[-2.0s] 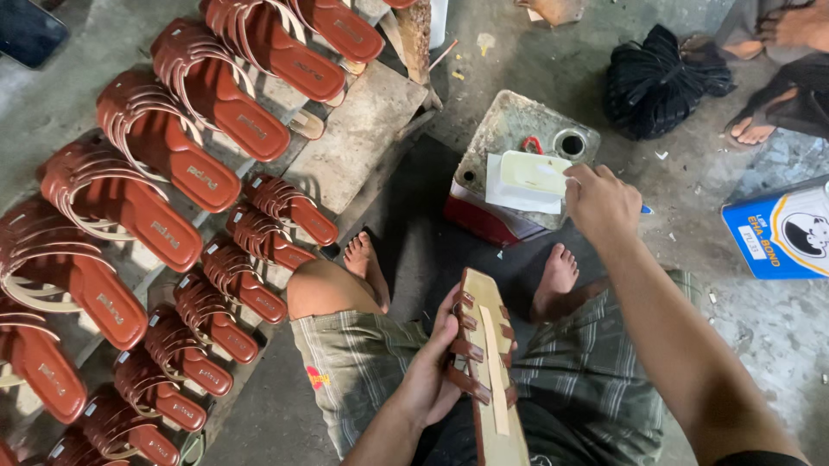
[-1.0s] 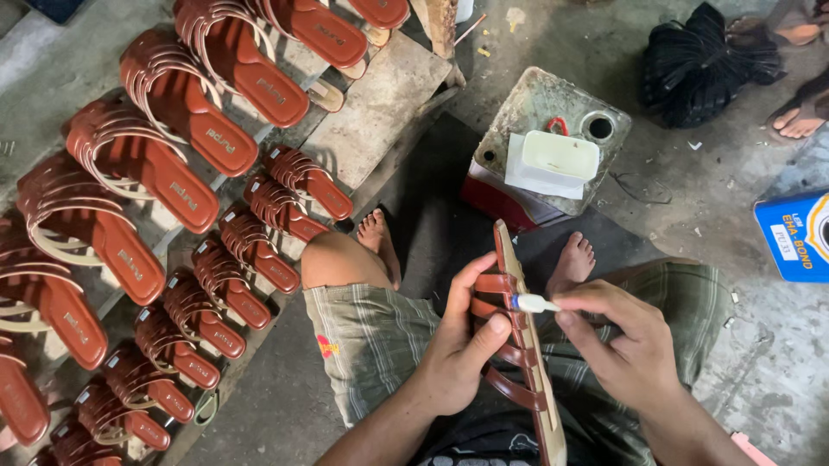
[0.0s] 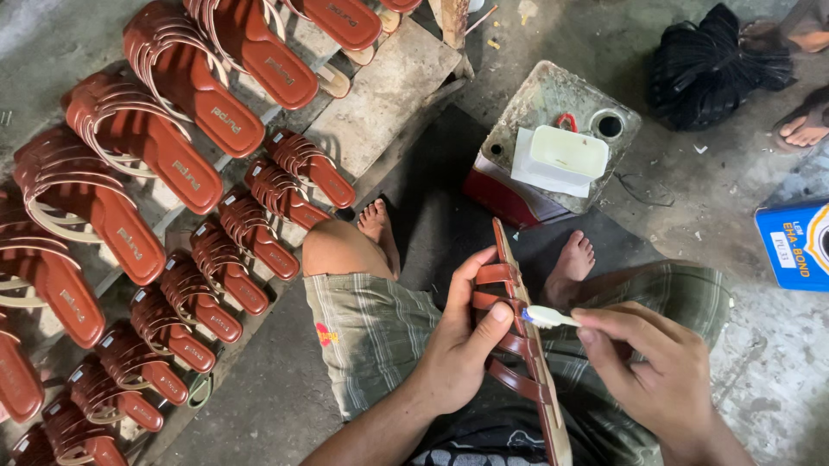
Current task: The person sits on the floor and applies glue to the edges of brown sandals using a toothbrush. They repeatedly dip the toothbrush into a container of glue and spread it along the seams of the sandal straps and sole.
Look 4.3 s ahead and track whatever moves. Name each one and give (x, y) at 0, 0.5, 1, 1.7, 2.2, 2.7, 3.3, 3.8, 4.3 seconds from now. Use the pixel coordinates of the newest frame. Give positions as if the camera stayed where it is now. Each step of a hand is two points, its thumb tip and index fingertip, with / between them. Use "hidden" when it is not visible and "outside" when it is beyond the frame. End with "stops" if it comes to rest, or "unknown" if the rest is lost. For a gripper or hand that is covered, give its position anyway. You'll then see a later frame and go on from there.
brown strappy sandal with tan underside: (526, 349) (525, 347) (528, 347) (523, 355) (496, 322) (492, 315) (517, 327) stops
white and blue toothbrush: (596, 326) (598, 333) (598, 333) (589, 316) (635, 215) (650, 204) (586, 321) (591, 330) (594, 333)
left hand: (506, 307)/(495, 252) (499, 306)/(491, 252) (509, 311)/(494, 254) (487, 305)/(505, 256) (465, 290)/(472, 246) (467, 288)/(446, 231) (512, 344)/(473, 246) (511, 350)/(467, 248) (511, 346)/(464, 249)
right hand: (586, 331)/(583, 312) (583, 337)/(583, 319) (584, 334)/(583, 318) (572, 315)/(568, 297) (614, 208)/(612, 198) (625, 198)/(626, 190) (564, 326)/(566, 311) (571, 331)/(575, 315) (568, 338)/(571, 320)

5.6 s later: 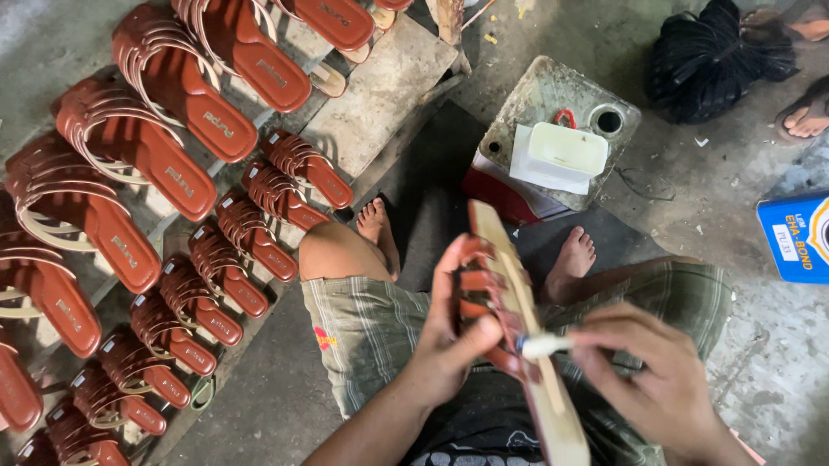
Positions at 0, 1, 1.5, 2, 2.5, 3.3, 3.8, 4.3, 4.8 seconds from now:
brown strappy sandal with tan underside: (518, 334) (482, 305) (490, 292) (490, 303) (487, 303) (488, 310) (476, 291) (492, 295) (489, 297)
white and blue toothbrush: (593, 342) (640, 175) (602, 307) (588, 332) (586, 339) (641, 186) (656, 199) (580, 318) (582, 326)
left hand: (494, 326)/(466, 238) (447, 293)/(469, 243) (496, 335)/(424, 218) (500, 362)/(425, 227) (500, 372)/(422, 228) (464, 306)/(449, 250) (456, 283)/(440, 241) (493, 316)/(436, 227) (494, 326)/(432, 228)
right hand: (577, 349)/(576, 333) (610, 168)/(608, 164) (585, 310)/(579, 292) (570, 340)/(569, 324) (573, 343)/(570, 326) (617, 177)/(616, 165) (629, 189)/(627, 185) (562, 320)/(555, 305) (572, 329)/(566, 312)

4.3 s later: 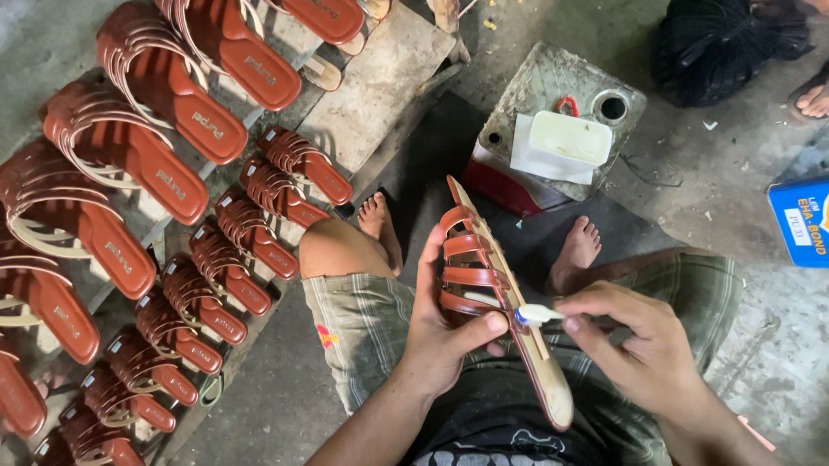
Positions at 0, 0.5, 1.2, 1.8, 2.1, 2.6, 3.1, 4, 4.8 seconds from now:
brown strappy sandal with tan underside: (499, 298) (496, 300) (488, 291) (493, 295) (486, 278) (542, 264) (498, 268) (494, 280) (494, 274)
white and blue toothbrush: (589, 320) (591, 329) (596, 337) (598, 334) (610, 357) (624, 330) (642, 198) (584, 334) (584, 347)
left hand: (500, 320)/(440, 228) (502, 331)/(435, 229) (499, 325)/(423, 230) (495, 318)/(433, 219) (484, 302)/(423, 217) (530, 326)/(503, 248) (511, 292)/(474, 234) (501, 299)/(488, 307) (497, 295)/(496, 288)
right hand: (570, 322)/(563, 306) (581, 332)/(575, 315) (586, 339)/(579, 320) (585, 335)/(587, 318) (593, 360)/(596, 344) (586, 297)/(607, 287) (622, 190)/(623, 176) (570, 330)/(559, 316) (560, 350)/(564, 337)

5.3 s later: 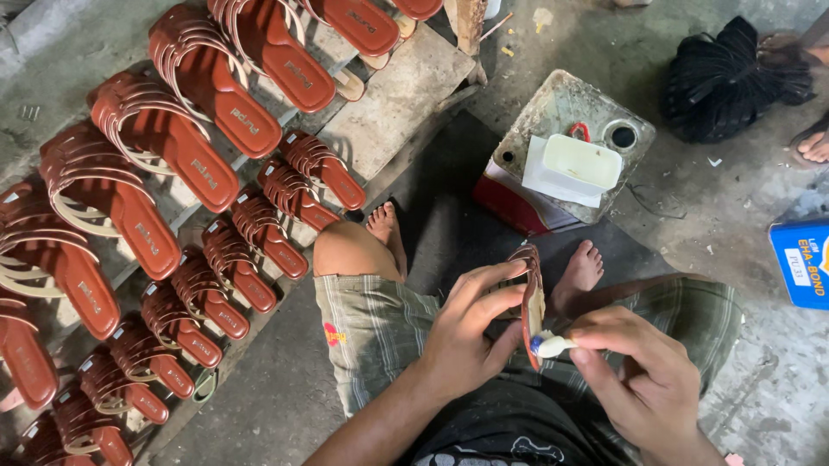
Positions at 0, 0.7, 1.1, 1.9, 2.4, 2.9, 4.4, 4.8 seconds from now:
brown strappy sandal with tan underside: (531, 306) (552, 340) (546, 343) (533, 339) (514, 331) (503, 342) (522, 337) (521, 338)
white and blue toothbrush: (596, 343) (630, 283) (631, 292) (615, 310) (649, 228) (660, 202) (596, 335) (600, 350)
left hand: (526, 328)/(523, 288) (544, 344)/(559, 268) (545, 342)/(556, 257) (529, 323)/(539, 320) (483, 285)/(502, 287) (475, 289)/(495, 299) (507, 318)/(515, 311) (505, 316)/(513, 306)
right hand: (576, 349)/(580, 334) (609, 277)/(611, 262) (609, 295)/(621, 279) (595, 308)/(604, 300) (636, 227)/(639, 213) (635, 195)/(634, 189) (581, 337)/(582, 324) (581, 350)/(585, 339)

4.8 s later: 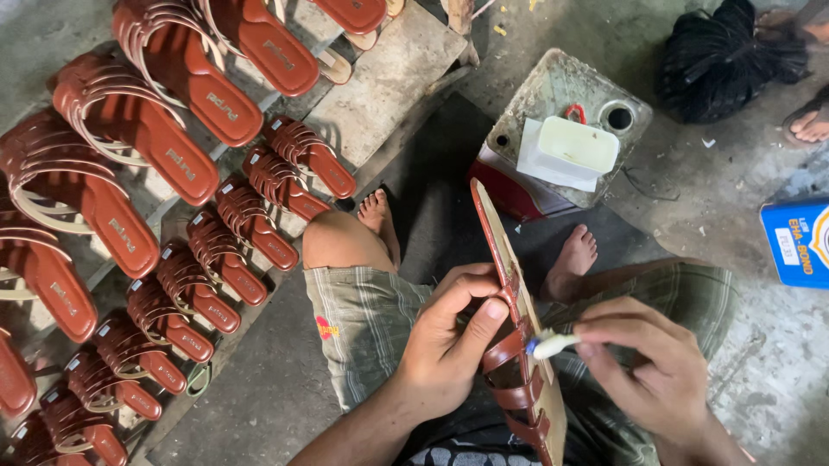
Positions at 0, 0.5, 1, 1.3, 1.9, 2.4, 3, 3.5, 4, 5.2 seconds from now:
brown strappy sandal with tan underside: (518, 329) (514, 326) (513, 319) (509, 319) (516, 329) (499, 337) (494, 298) (504, 289) stops
white and blue toothbrush: (598, 337) (597, 335) (596, 350) (596, 353) (591, 334) (603, 227) (665, 208) (589, 324) (590, 330) (594, 347)
left hand: (500, 307)/(508, 296) (497, 304)/(503, 295) (498, 304)/(503, 298) (498, 306)/(501, 297) (494, 308)/(503, 300) (472, 284)/(500, 276) (461, 303)/(477, 242) (502, 339)/(486, 244) (501, 338)/(486, 247) (496, 328)/(488, 246)
right hand: (579, 337)/(583, 326) (579, 338)/(580, 320) (580, 351)/(581, 338) (580, 354)/(583, 341) (569, 335)/(569, 320) (596, 228)/(598, 220) (630, 199)/(631, 193) (569, 328)/(569, 315) (573, 334)/(577, 319) (579, 349)/(586, 334)

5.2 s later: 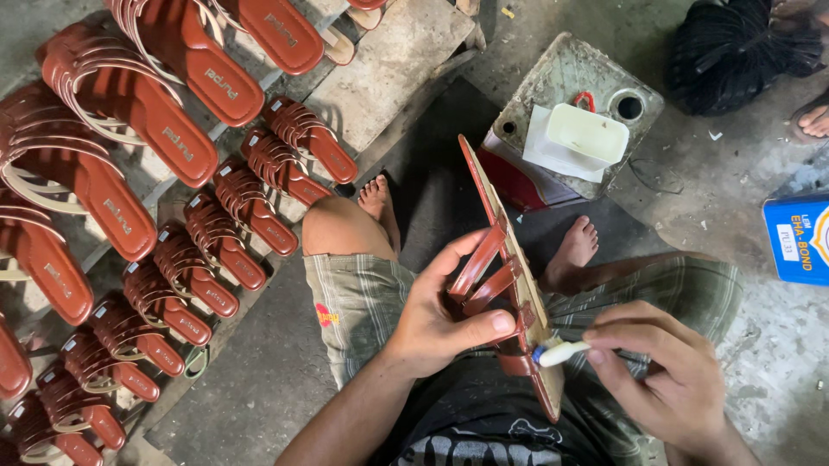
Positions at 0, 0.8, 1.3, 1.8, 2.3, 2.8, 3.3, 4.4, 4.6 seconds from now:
brown strappy sandal with tan underside: (510, 285) (508, 282) (508, 281) (500, 269) (554, 255) (566, 212) hidden hidden hidden
white and blue toothbrush: (604, 343) (602, 346) (602, 349) (580, 247) (659, 208) (645, 196) (644, 276) hidden hidden
left hand: (506, 323)/(497, 239) (500, 315)/(491, 231) (505, 320)/(489, 228) (542, 341)/(469, 216) (564, 390)/(572, 343) (533, 254)/(503, 153) (329, 73)/(257, 61) (328, 32)/(278, 25) (306, 46)/(264, 44)
right hand: (588, 344)/(596, 329) (588, 350)/(591, 337) (589, 350)/(589, 334) (576, 266)/(533, 253) (610, 267)/(617, 225) (629, 205)/(621, 192) (613, 241)/(609, 237) (487, 285)/(485, 290) (483, 274)/(479, 277)

